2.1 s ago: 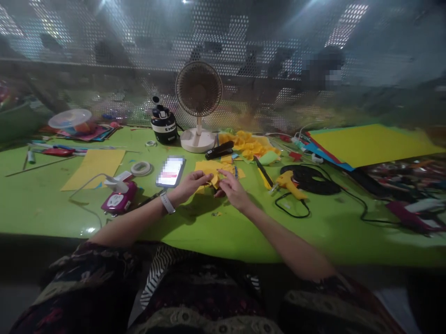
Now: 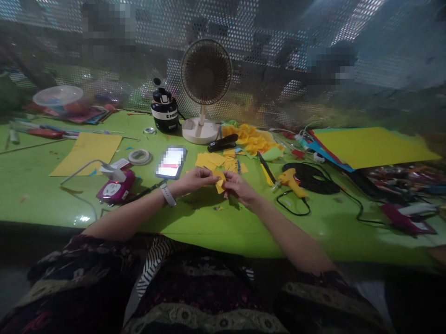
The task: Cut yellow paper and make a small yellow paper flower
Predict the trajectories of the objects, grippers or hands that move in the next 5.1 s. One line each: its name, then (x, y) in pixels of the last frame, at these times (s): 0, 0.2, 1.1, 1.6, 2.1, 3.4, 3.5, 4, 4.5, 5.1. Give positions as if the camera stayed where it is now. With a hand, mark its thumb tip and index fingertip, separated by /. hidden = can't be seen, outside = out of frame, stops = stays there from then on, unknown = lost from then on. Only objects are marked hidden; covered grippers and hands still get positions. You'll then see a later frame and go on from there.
right hand: (217, 184)/(216, 178) (217, 183)/(216, 177) (217, 181)/(214, 179) (213, 182)/(221, 184) (220, 174)/(224, 181) (218, 177)/(225, 180) (219, 177)/(225, 177) (220, 178)/(215, 173) (220, 181)/(214, 172) (225, 176)/(218, 168)

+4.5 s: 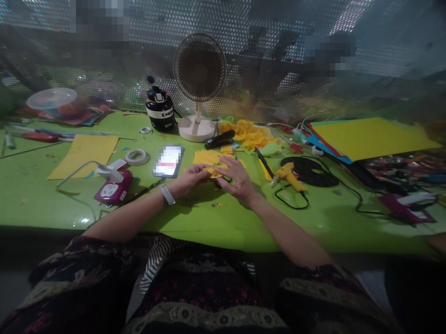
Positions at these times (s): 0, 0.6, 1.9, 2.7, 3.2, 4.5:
right hand: (218, 178)/(211, 170) (222, 173)/(215, 165) (225, 170)/(221, 167) (223, 174)/(218, 170) (220, 177)/(216, 174) (219, 176)/(214, 177)

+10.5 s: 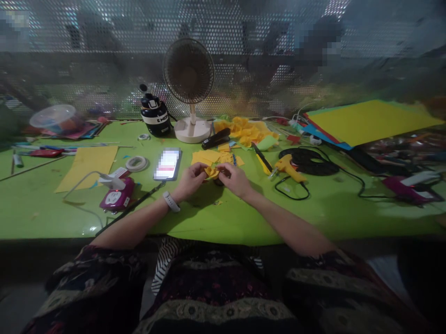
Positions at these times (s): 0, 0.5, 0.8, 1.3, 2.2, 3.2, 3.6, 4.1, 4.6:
left hand: (210, 173)/(210, 171) (209, 174)/(209, 171) (211, 175)/(210, 171) (211, 174)/(208, 178) (211, 176)/(211, 176) (210, 177)/(212, 171) (209, 172)/(208, 174) (201, 161)/(201, 165) (196, 158)/(195, 162)
right hand: (218, 173)/(213, 170) (218, 173)/(211, 174) (218, 172)/(215, 169) (218, 174)/(215, 173) (219, 174)/(218, 176) (219, 173)/(219, 173) (222, 171)/(220, 172) (232, 156)/(231, 158) (220, 180)/(221, 176)

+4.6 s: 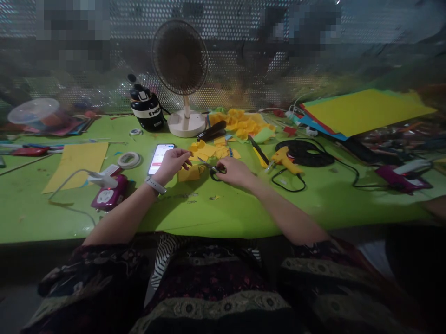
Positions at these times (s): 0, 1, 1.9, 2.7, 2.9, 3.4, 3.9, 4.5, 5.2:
black-handled scissors: (212, 169) (229, 157) (222, 153) (231, 141) (231, 141) (268, 122) (273, 117) (274, 117) (266, 124)
yellow paper square: (188, 173) (192, 170) (206, 166) (193, 162) (198, 152) (209, 154) stops
left hand: (191, 153)/(191, 157) (194, 176)/(193, 166) (202, 166)/(202, 151) (189, 161)/(191, 156) (189, 151)/(190, 144) (193, 144)/(191, 134) (216, 142)/(214, 141) (214, 130)/(213, 134) (217, 134)/(216, 139)
right hand: (217, 174)/(218, 171) (234, 166)/(237, 165) (214, 161)/(222, 156) (222, 150)/(231, 147) (222, 151)/(231, 147) (253, 127)/(257, 129) (254, 125)/(258, 129) (250, 128)/(255, 131) (244, 132)/(250, 134)

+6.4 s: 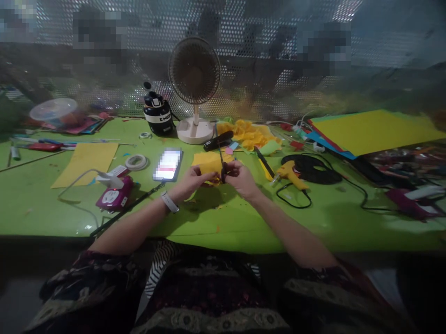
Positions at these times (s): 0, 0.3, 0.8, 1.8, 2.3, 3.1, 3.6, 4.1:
black-handled scissors: (222, 166) (223, 166) (219, 175) stops
small yellow paper piece: (210, 166) (209, 163) (193, 157) (195, 158) stops
left hand: (218, 172)/(217, 172) (214, 168)/(211, 167) (205, 159)/(202, 157) (208, 163)/(203, 159) (207, 162)/(203, 158) (208, 162)/(204, 159) stops
right hand: (215, 177)/(224, 169) (215, 178)/(223, 171) (210, 181)/(222, 180) stops

